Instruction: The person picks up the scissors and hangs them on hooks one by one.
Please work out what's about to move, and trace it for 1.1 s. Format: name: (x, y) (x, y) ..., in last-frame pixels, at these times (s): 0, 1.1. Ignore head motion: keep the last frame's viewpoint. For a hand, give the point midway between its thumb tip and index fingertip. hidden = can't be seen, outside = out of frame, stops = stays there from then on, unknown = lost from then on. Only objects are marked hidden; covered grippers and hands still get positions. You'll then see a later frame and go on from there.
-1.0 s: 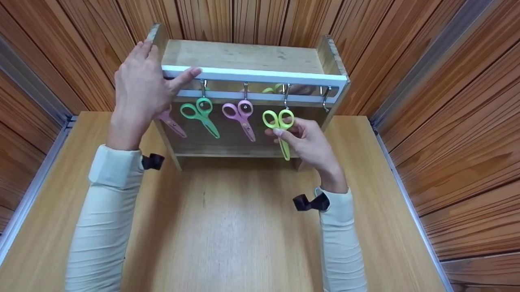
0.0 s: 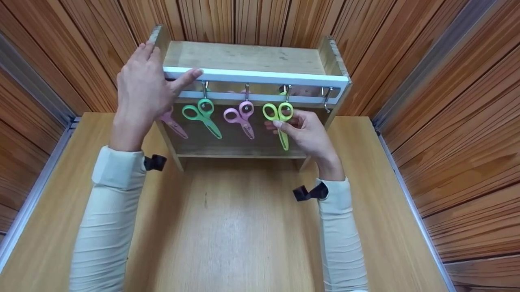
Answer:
right hand: (276, 121) (309, 153)

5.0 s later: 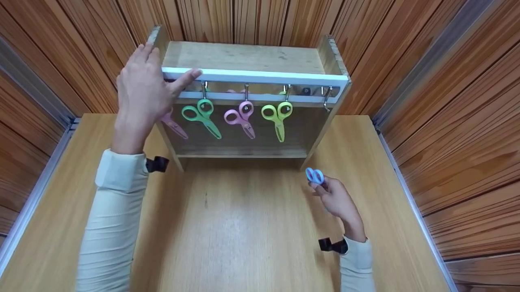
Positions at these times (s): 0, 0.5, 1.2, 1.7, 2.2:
blue scissors: (317, 181) (313, 171) (320, 158) (322, 140) (320, 126)
right hand: (314, 184) (308, 170) (313, 157) (315, 139) (313, 125)

